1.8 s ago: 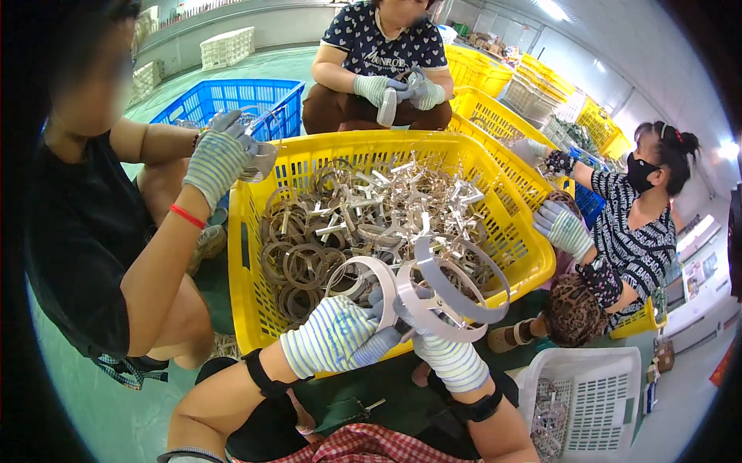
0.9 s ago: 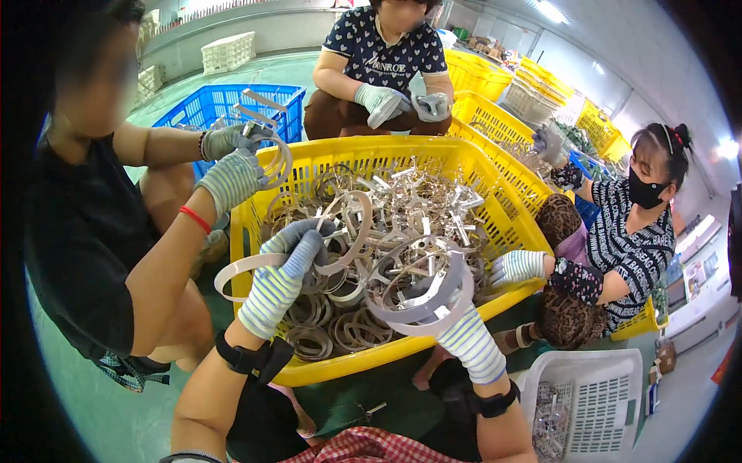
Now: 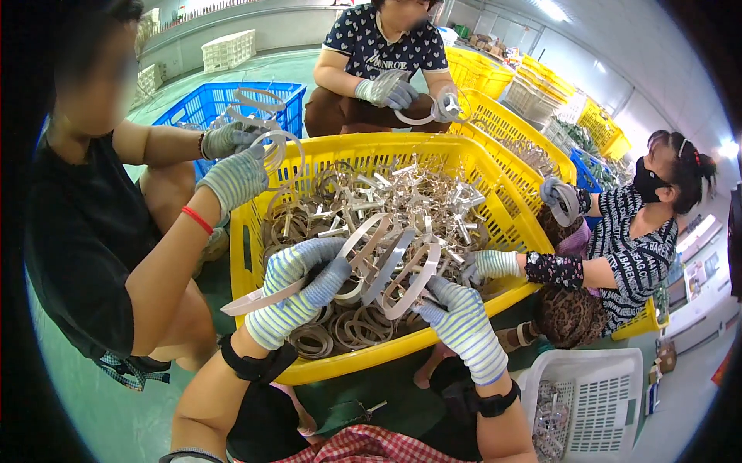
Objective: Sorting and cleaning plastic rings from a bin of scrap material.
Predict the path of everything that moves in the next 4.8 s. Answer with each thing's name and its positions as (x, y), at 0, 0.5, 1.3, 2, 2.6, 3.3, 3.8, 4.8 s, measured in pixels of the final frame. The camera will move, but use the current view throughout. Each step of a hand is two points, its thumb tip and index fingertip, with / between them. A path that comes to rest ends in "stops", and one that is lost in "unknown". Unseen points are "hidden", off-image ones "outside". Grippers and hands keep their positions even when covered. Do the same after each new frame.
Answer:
metal prong rack with plastic rings: (397, 266) (395, 263) (395, 249) (574, 217) (543, 406) hidden hidden hidden
single pale pink plastic ring: (262, 297) (271, 305) (269, 285) (242, 262) (253, 263) (259, 256) (260, 259) (383, 286)
metal prong rack: hidden hidden hidden hidden hidden hidden (417, 243) (537, 207)
left hand: (345, 267)/(348, 249) (357, 280)/(357, 254) (347, 268)/(345, 231) (306, 234)/(309, 210) (310, 246)/(316, 222) (319, 234)/(326, 223) (323, 236)/(332, 228) (398, 320)/(410, 320)
right hand: (414, 306)/(416, 284) (410, 300)/(413, 281) (419, 281)/(411, 292) (571, 273)/(551, 281) (553, 414)/(549, 411) (608, 324)/(593, 320) (423, 251)/(424, 236) (531, 225)/(535, 223)

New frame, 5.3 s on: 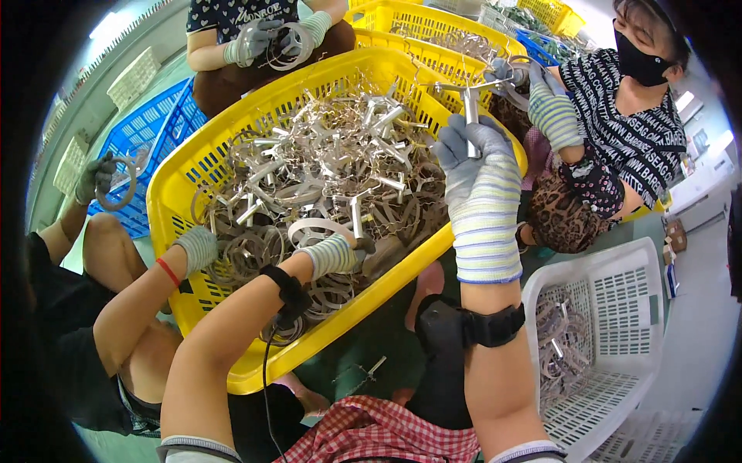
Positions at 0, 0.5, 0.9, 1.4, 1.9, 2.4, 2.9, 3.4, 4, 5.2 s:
single pale pink plastic ring: (321, 233) (343, 246) (332, 245) (298, 226) (190, 289) (192, 281) (189, 293) (207, 296) (176, 313) (163, 341)
metal prong rack: (470, 93) (469, 89) (444, 84) (444, 89) (361, 176) (332, 193) (291, 248) (305, 244) (294, 238) (268, 254)
stack of gray and pink plastic rings: hidden hidden (384, 253) (369, 250) (288, 247) (253, 237) (206, 254) (245, 256) (182, 249) (155, 276)
left hand: (367, 262)/(370, 259) (379, 277)/(380, 269) (368, 267)/(375, 264) (361, 261)/(366, 250) (255, 270)/(243, 261) (216, 236)/(233, 223) (220, 253)/(249, 240) (274, 303)/(294, 310) (239, 284)/(238, 251) (182, 285)/(211, 271)
right hand: (471, 125)/(475, 119) (477, 123)/(478, 115) (452, 123)/(457, 115) (449, 122)/(454, 112) (326, 192)/(322, 184) (305, 211)/(304, 211) (260, 274)/(261, 253) (270, 260)/(275, 264) (308, 193)/(296, 205) (280, 260)/(278, 260)

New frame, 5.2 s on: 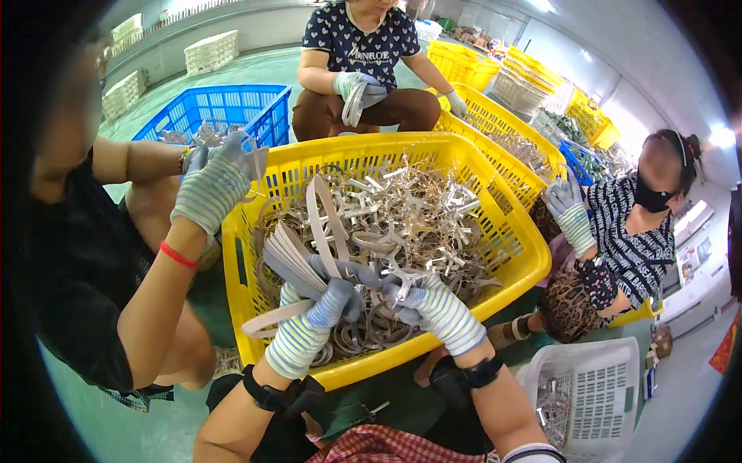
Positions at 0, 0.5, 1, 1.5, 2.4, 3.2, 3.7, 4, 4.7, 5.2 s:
single pale pink plastic ring: (278, 318) (260, 291) (259, 292) (234, 274) (251, 314) (279, 329) (273, 311) (273, 317) (284, 335) (272, 316)
metal prong rack: (406, 279) (390, 278) (404, 265) (380, 285) (404, 254) (391, 275) (387, 278) (390, 273) (384, 270) (382, 269)
stack of gray and pink plastic rings: (296, 258) (283, 248) (276, 243) (280, 237) (284, 238) (296, 255) (294, 243) (296, 240) (308, 250) (296, 241)
left hand: (347, 278)/(359, 276) (309, 245)/(326, 242) (316, 237)/(334, 234) (306, 251)/(316, 270) (343, 285)/(336, 267) (367, 306)/(347, 252) (361, 291)/(330, 223) (362, 301)/(335, 235) (370, 296)/(356, 257) (361, 294)/(334, 229)
right hand: (398, 287)/(386, 287) (400, 276)/(389, 296) (409, 267)/(401, 276) (407, 296)/(406, 275) (426, 273)/(424, 242) (411, 279)/(401, 303) (406, 276)/(377, 305) (407, 275)/(379, 303) (384, 293)/(382, 289) (396, 272)/(383, 289)

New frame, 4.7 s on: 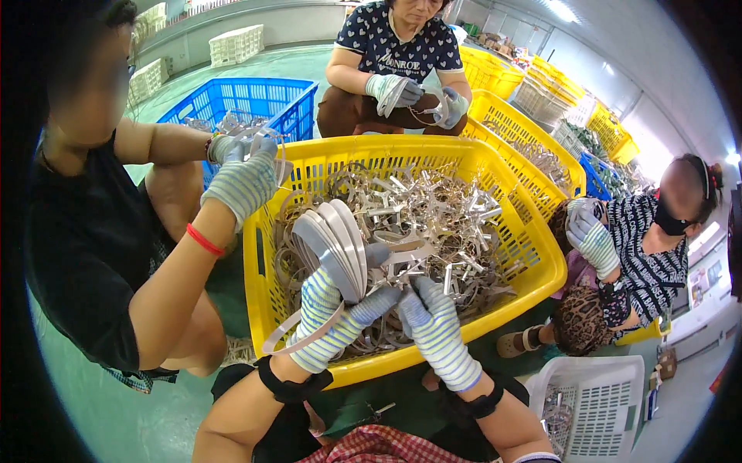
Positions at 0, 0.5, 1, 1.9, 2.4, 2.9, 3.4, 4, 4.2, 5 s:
single pale pink plastic ring: (301, 331) (291, 311) (284, 319) (284, 311) (258, 275) (256, 289) (262, 299) (272, 294) (284, 312) (279, 318)
metal prong rack: (406, 272) (405, 271) (408, 271) (457, 283) (446, 279) (406, 281) (426, 270) (422, 263) (417, 258) (404, 264)
stack of gray and pink plastic rings: (332, 247) (321, 237) (313, 239) (305, 248) (307, 229) (295, 227) (305, 234) (306, 232) (311, 235) (304, 240)
left hand: (392, 297)/(380, 257) (384, 294)/(360, 227) (381, 293)/(371, 250) (372, 287)/(379, 265) (331, 241)/(341, 244) (334, 252)/(339, 244) (352, 294)/(348, 266) (351, 266)/(353, 236) (361, 270)/(364, 245) (359, 275)/(364, 256)
right hand: (403, 294)/(401, 290) (419, 274)/(404, 291) (425, 277)/(395, 291) (447, 266)/(433, 262) (422, 283)/(425, 277) (423, 305)/(424, 283) (444, 288)/(439, 268) (448, 277)/(426, 289) (448, 275)/(426, 295) (415, 288)/(406, 283)

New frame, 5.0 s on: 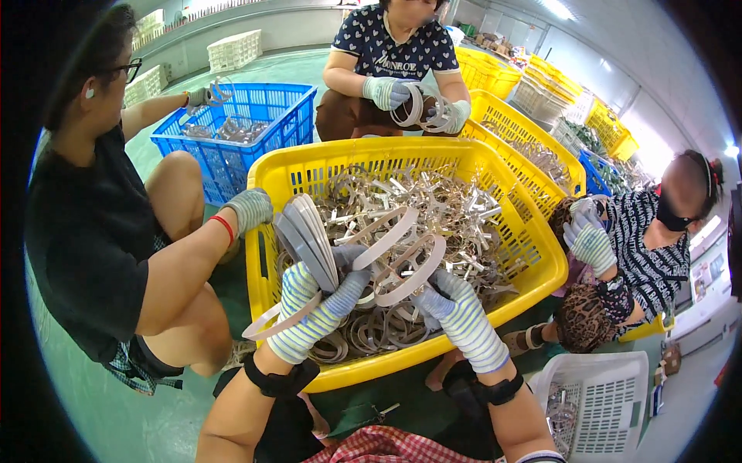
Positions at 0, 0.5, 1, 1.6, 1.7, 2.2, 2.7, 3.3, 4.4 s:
single pale pink plastic ring: (282, 318) (272, 305) (287, 316) (286, 305) (284, 303) (308, 319) (283, 320) (272, 332) (288, 362)
metal prong rack: (406, 264) (414, 257) (420, 247) (421, 245) (438, 241) (469, 269) (493, 270) (419, 284) (432, 294)
stack of gray and pink plastic rings: (306, 241) (287, 235) (308, 242) (312, 237) (313, 236) (361, 264) (309, 266) (292, 267) (302, 286)
left hand: (361, 275)/(366, 257) (342, 259)/(332, 224) (367, 277)/(360, 237) (366, 265)/(368, 239) (365, 266)/(370, 246) (391, 311)/(400, 300) (374, 295)/(372, 283) (357, 283)/(358, 269) (381, 310)/(382, 284)
right hand: (417, 288)/(409, 283) (432, 282)/(412, 293) (431, 273)/(418, 278) (438, 267)/(415, 287) (440, 269)/(419, 283) (430, 283)/(421, 264) (447, 292)/(438, 288) (446, 315)/(444, 289) (460, 325)/(459, 297)

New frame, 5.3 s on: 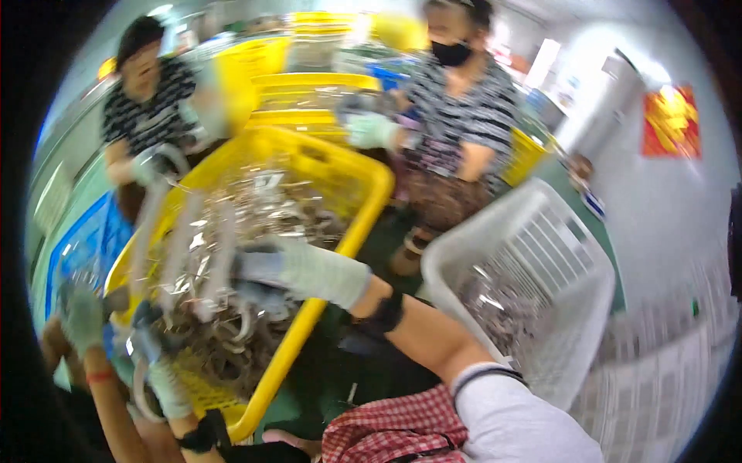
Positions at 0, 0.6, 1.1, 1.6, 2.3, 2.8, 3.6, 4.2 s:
single pale pink plastic ring: (141, 388) hidden hidden (133, 397) (151, 384) (168, 382) (148, 385) (162, 372)
metal prong rack: (191, 257) (566, 231) (538, 319) hidden hidden hidden hidden hidden
stack of gray and pink plastic rings: (125, 336) (122, 329) (146, 323) (115, 347) (149, 327) (153, 338) (140, 338) (156, 355)
metal prong rack: hidden hidden hidden hidden (278, 256) (277, 226) (238, 289) (248, 278)
left hand: (146, 326)/(147, 308) (140, 325)/(137, 306) (162, 323)/(156, 300) (143, 317)/(147, 305) (157, 320)/(187, 342) (180, 317)/(188, 308) (161, 323)/(172, 309) (197, 330)/(197, 312)
right hand: (240, 267)/(236, 280) (549, 240)/(546, 241) (525, 331)/(524, 337) (541, 269)/(539, 278) (275, 271)/(286, 251) (283, 215)/(279, 219) (242, 301)/(246, 284) (248, 287)/(251, 277)

